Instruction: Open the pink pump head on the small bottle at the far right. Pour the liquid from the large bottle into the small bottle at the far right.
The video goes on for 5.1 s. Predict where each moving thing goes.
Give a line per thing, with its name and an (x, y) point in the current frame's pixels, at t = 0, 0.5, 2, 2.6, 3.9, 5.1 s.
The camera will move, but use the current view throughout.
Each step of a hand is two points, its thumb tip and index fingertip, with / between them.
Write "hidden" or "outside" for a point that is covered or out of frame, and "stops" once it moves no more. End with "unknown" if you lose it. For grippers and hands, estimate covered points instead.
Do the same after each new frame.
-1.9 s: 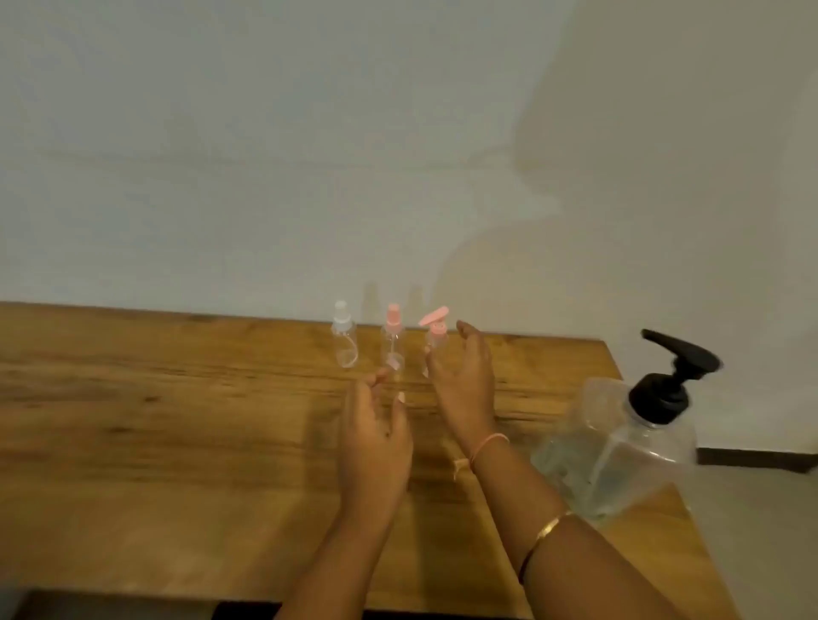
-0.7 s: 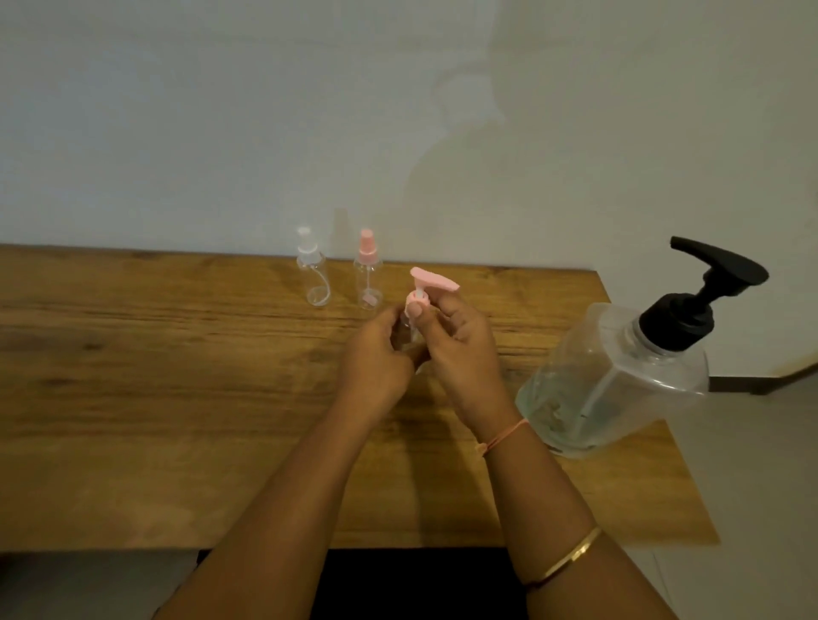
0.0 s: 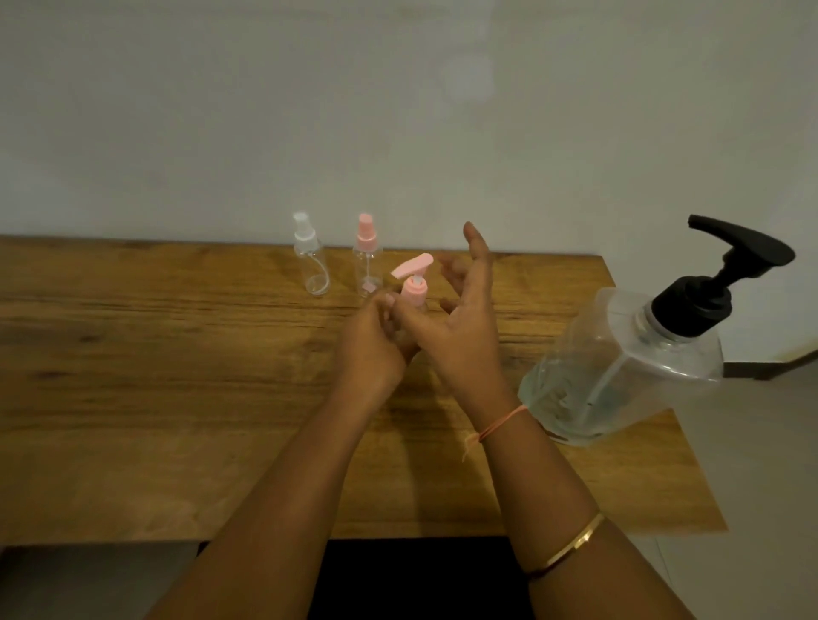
small clear plastic bottle: (404, 321) (401, 323) (391, 357) (512, 336) (612, 274) (609, 280)
pink pump head: (414, 279) (423, 286) (457, 408) (476, 417) stops
left hand: (417, 315)/(417, 292) (418, 323)/(405, 297) (416, 367)/(386, 329) (540, 358)/(511, 297) (639, 295)/(643, 236) (654, 301)/(651, 229)
right hand: (392, 297)/(459, 226) (408, 295)/(430, 233) (475, 359)/(475, 337) (727, 257)/(680, 196) (753, 215)/(724, 215) (775, 231)/(749, 217)

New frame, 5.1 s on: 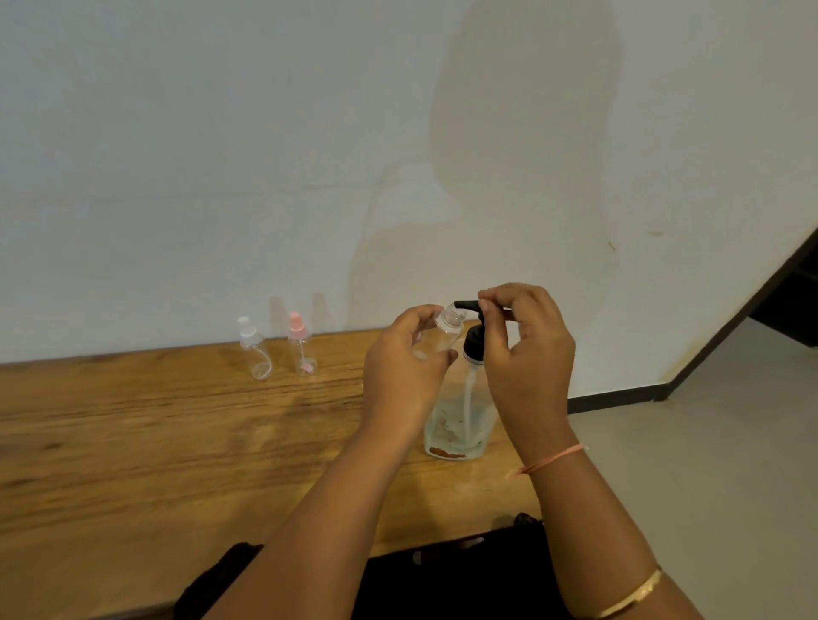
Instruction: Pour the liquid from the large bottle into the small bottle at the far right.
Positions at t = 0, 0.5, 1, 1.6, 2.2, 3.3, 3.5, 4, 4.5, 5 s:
small clear plastic bottle: (435, 336) (427, 329) (419, 317) (422, 323) (425, 324) (425, 327) (422, 330) (425, 329) (423, 328) (420, 334)
left hand: (460, 345)/(448, 305) (451, 340)/(444, 296) (448, 333)/(416, 294) (449, 337)/(437, 290) (450, 337)/(441, 291) (457, 340)/(446, 296) (453, 335)/(442, 296) (448, 337)/(424, 304) (442, 334)/(424, 306) (443, 339)/(431, 310)
right hand: (491, 301)/(483, 295) (484, 317)/(474, 307) (488, 313)/(476, 300) (490, 317)/(483, 301) (491, 319)/(483, 302) (492, 325)/(481, 311) (487, 325)/(478, 311) (491, 322)/(484, 306) (492, 321)/(483, 304) (487, 328)/(475, 308)

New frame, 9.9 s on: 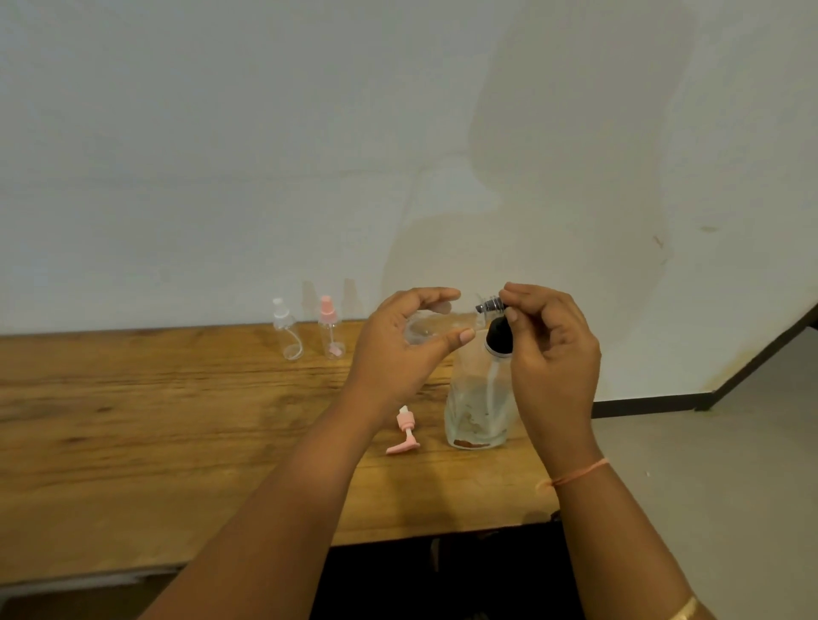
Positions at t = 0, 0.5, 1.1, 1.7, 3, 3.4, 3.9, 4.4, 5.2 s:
small clear plastic bottle: (444, 321) (456, 330) (455, 328) (453, 330) (455, 333) (455, 331) (454, 332) (453, 340) (457, 340)
left hand: (476, 329)/(463, 286) (486, 337)/(473, 297) (485, 338)/(471, 297) (482, 339)/(470, 299) (487, 339)/(475, 303) (487, 334)/(473, 295) (487, 338)/(472, 298) (485, 347)/(471, 306) (489, 350)/(474, 309)
right hand: (513, 312)/(503, 293) (525, 319)/(514, 299) (528, 323)/(514, 302) (527, 326)/(513, 310) (528, 327)/(515, 310) (530, 321)/(515, 300) (529, 327)/(517, 306) (525, 334)/(513, 313) (531, 336)/(519, 314)

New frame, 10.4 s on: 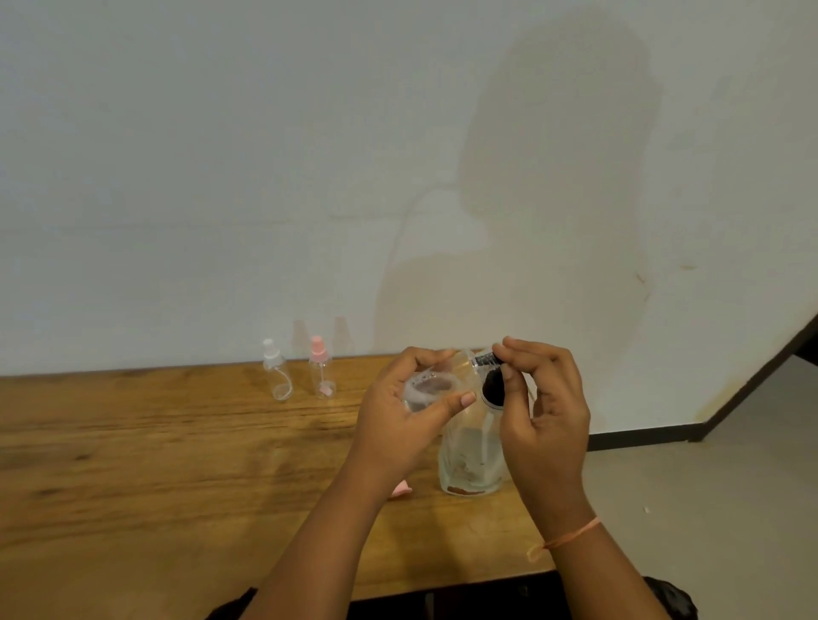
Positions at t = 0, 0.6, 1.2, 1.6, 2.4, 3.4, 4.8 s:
right hand: (509, 372)/(498, 347) (513, 364)/(502, 349) (507, 343)/(500, 344) (511, 324)/(485, 333) (504, 328)/(469, 338) (511, 323)/(471, 334) (484, 319)/(482, 344)

